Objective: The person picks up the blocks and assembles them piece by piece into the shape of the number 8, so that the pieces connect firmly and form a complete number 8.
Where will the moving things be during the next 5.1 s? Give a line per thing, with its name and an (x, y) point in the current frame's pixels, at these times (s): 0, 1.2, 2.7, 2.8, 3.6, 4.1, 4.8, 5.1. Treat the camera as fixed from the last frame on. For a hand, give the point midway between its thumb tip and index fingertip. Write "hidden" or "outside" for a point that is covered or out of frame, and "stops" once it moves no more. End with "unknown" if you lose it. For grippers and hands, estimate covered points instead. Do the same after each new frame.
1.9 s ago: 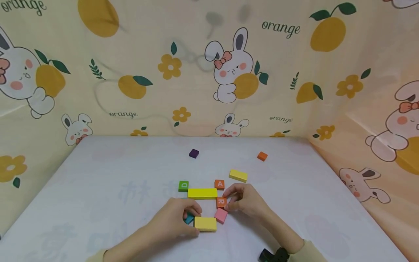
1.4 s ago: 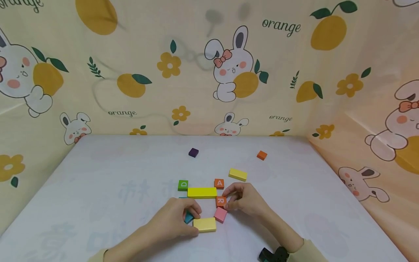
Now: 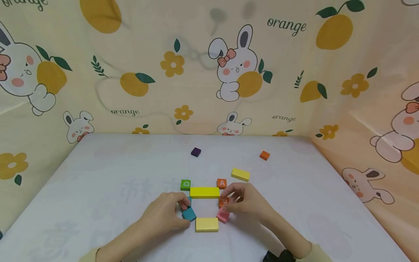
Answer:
left hand: (194, 216) (198, 216) (206, 224) (206, 224) (185, 173) (191, 182) stops
right hand: (226, 203) (222, 212) (228, 216) (228, 216) (228, 217) (228, 217) (231, 210) (248, 175)

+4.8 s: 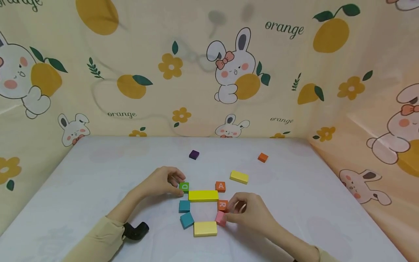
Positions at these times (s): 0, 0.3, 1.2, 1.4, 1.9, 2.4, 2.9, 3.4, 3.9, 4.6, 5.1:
plain orange square block: (263, 157) (263, 157) (263, 157) (263, 157) (263, 157) (263, 157) (263, 157) (263, 157) (263, 158) (253, 158) (224, 170)
right hand: (230, 213) (247, 177) (271, 154) (270, 154) (270, 157) (270, 157) (270, 158) (270, 158) (271, 158) (260, 158) (231, 169)

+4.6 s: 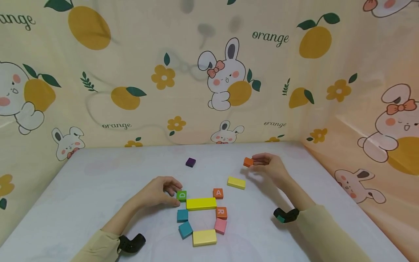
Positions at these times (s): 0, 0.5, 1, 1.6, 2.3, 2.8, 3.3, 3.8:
plain orange square block: (248, 162) (220, 175) (214, 183) stops
right hand: (255, 162) (227, 174) (219, 180) stops

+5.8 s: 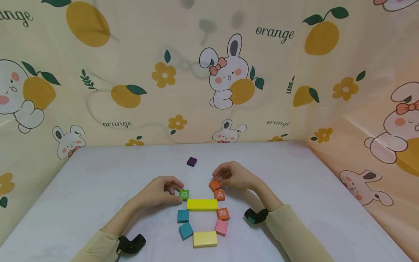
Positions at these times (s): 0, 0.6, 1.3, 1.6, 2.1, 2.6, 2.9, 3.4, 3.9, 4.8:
purple square block: (192, 162) (192, 162) (192, 162) (192, 162) (192, 162) (192, 162) (192, 162) (193, 162) (193, 164) (189, 172)
left hand: (187, 193) (187, 194) (187, 193) (187, 193) (186, 192) (188, 169) (192, 159) (196, 160) (197, 162) (193, 170)
right hand: (220, 180) (219, 180) (226, 190) (225, 192) stops

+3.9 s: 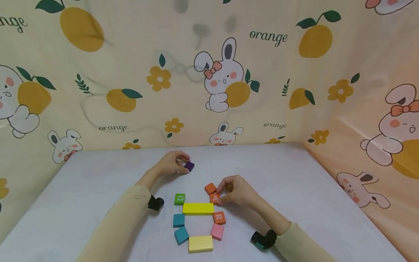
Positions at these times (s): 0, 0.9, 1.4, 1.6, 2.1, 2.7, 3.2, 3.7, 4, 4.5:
purple square block: (189, 167) (185, 175) (185, 183) (185, 187) stops
left hand: (193, 165) (189, 173) (188, 181) (188, 184) (188, 184) (181, 185) (181, 194) stops

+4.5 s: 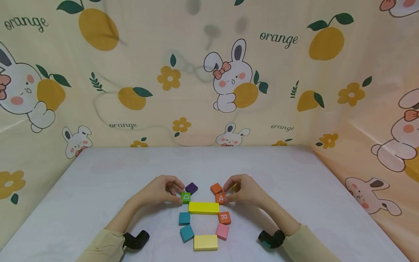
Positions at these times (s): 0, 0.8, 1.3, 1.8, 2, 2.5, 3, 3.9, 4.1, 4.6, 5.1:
pale yellow rectangular block: hidden (240, 187) (241, 185) (241, 186) (241, 186) (231, 177) (205, 177) (205, 180) stops
right hand: (228, 195) (248, 182) (251, 182) (250, 185) (250, 185) (240, 177) (215, 176) (213, 177) (213, 177) (218, 175) (222, 184)

